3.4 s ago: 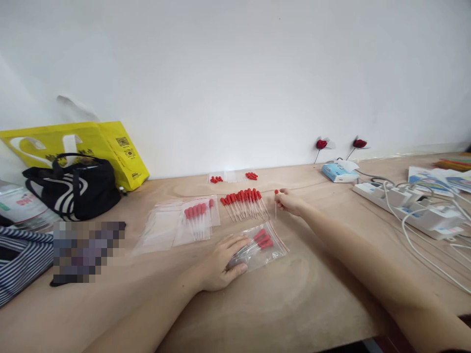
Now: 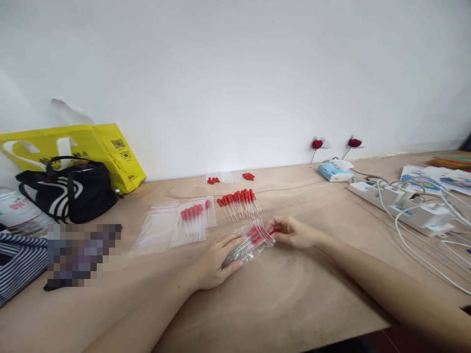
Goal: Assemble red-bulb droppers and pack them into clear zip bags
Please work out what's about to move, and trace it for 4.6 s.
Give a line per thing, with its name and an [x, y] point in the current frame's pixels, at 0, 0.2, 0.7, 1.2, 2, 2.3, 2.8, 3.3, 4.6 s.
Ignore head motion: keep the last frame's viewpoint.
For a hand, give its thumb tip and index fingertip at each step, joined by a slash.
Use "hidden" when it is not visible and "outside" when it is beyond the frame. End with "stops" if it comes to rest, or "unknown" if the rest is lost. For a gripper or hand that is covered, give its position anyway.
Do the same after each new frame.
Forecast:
clear zip bag: [245, 245] [245, 244] [244, 244] [245, 243] [245, 244] [246, 244] [237, 253] [191, 219] [192, 222]
clear zip bag: hidden hidden hidden hidden hidden hidden hidden [153, 226] [142, 230]
red-bulb dropper: [264, 232] [261, 233] [259, 240] [253, 241] hidden hidden hidden hidden hidden
left hand: [241, 263]/[248, 240] [241, 263]/[247, 240] [240, 261]/[247, 240] [240, 260]/[247, 238] [244, 262]/[248, 238] [243, 262]/[247, 238] [240, 244]/[235, 221] [199, 209]/[187, 199] [135, 206]/[130, 199]
right hand: [271, 238]/[268, 236] [266, 237]/[268, 232] [270, 255]/[269, 239] [268, 234]/[270, 237] [260, 238]/[260, 236] [261, 237]/[258, 229] [248, 231]/[245, 232] [275, 215]/[273, 214] [258, 192]/[261, 186]

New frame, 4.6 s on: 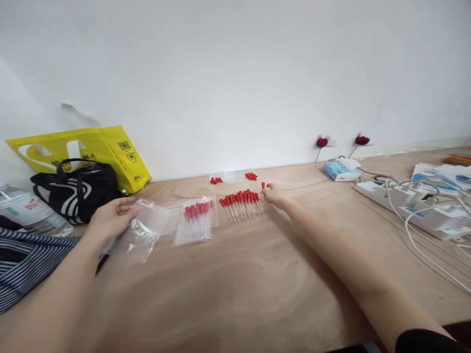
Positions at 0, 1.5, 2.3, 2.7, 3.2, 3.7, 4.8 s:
clear zip bag: [146, 229] [253, 243] [249, 247] stops
red-bulb dropper: [263, 194] [263, 235] [252, 248] stops
red-bulb dropper: hidden hidden hidden [260, 203] [260, 203] [267, 200] [259, 239]
left hand: [139, 207]/[134, 200] [256, 257]/[257, 233] [248, 260]/[254, 239] [246, 260]/[252, 240] [243, 259]/[250, 245] [241, 260]/[249, 246] [241, 263]/[249, 238]
right hand: [260, 192]/[264, 185] [269, 235]/[269, 232] [264, 239]/[263, 239] [265, 241]/[267, 241] [263, 203]/[265, 202] [264, 197]/[264, 189] [262, 237]/[263, 241]

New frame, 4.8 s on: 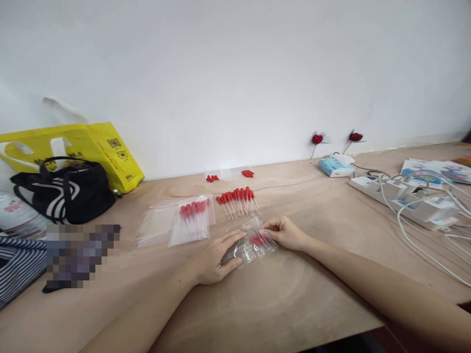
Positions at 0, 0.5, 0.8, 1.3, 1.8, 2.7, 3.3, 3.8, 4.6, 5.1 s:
red-bulb dropper: [258, 235] [258, 244] [251, 241] [249, 242] [248, 243] hidden hidden hidden hidden hidden
red-bulb dropper: hidden hidden hidden [254, 200] [249, 195] [258, 228] [250, 237] [247, 239] hidden hidden
red-bulb dropper: hidden hidden hidden hidden hidden hidden hidden [255, 200] [280, 210] [258, 232]
right hand: [260, 233]/[261, 238] [273, 249]/[261, 238] [266, 243]/[262, 238] [256, 192]/[259, 194] [251, 180]/[255, 185] [271, 219]/[275, 219] [259, 230]/[259, 228] [259, 201]/[262, 198] [280, 206]/[285, 195] [264, 224]/[261, 222]

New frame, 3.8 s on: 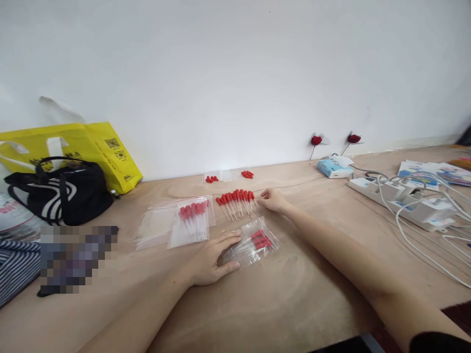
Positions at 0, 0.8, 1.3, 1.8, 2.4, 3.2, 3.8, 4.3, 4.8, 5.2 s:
red-bulb dropper: [255, 201] [280, 212] [259, 233] [251, 241] [249, 241] hidden hidden hidden hidden hidden
red-bulb dropper: hidden [269, 204] [269, 204] [269, 204] [291, 214] [267, 223] [259, 226] [250, 236] [247, 240] [246, 240]
right hand: [259, 202]/[262, 199] [280, 207]/[285, 196] [264, 225]/[262, 223] [268, 227]/[264, 230] [299, 218]/[301, 218] [276, 222]/[275, 222] [267, 224]/[266, 218] [261, 234]/[259, 222] [259, 230]/[252, 227] [257, 231]/[255, 226]

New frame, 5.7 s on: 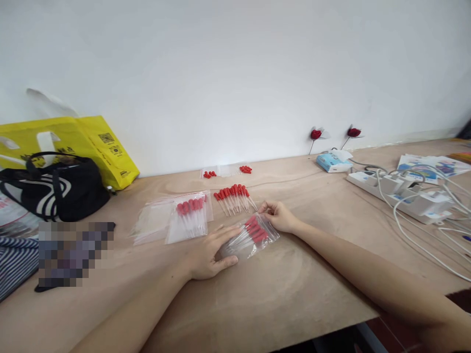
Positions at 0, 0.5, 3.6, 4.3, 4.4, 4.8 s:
clear zip bag: [249, 238] [239, 269] [162, 227] stops
clear zip bag: hidden hidden [173, 207] [234, 244] [235, 243] [233, 241]
red-bulb dropper: hidden hidden [251, 200] [252, 198] [256, 199] [274, 203]
left hand: [236, 257]/[243, 230] [243, 248]/[240, 222] [159, 194]/[161, 194] [237, 224]/[238, 222] [236, 222]/[237, 224] [244, 256]/[250, 234]
right hand: [257, 216]/[260, 215] [247, 227]/[248, 226] [266, 213]/[265, 214] [245, 196]/[247, 192] unknown

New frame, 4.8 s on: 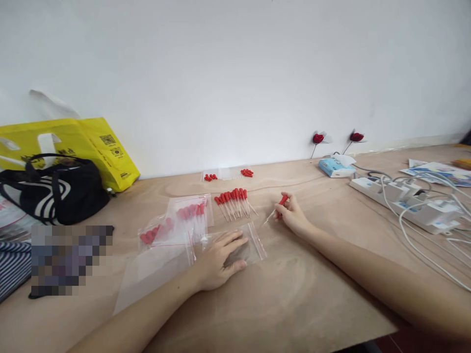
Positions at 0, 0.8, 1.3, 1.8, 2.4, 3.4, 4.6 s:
clear zip bag: [234, 248] [232, 247] [240, 248] [242, 246] [246, 244] [246, 243] [249, 241]
red-bulb dropper: [277, 209] [253, 244] [254, 249] [251, 249] [247, 249] [249, 245] [251, 243]
red-bulb dropper: hidden hidden hidden hidden [249, 202] [255, 204] [281, 215]
left hand: [245, 265]/[252, 242] [245, 259]/[249, 236] [240, 266]/[252, 241] [237, 274]/[253, 244] [233, 268]/[245, 232] [231, 263]/[240, 250] [232, 261]/[240, 244]
right hand: [276, 204]/[280, 193] [259, 245]/[258, 240] [264, 247]/[265, 243] [262, 248]/[268, 247] [265, 244]/[263, 245] [261, 209]/[260, 202] [290, 201]/[294, 204]

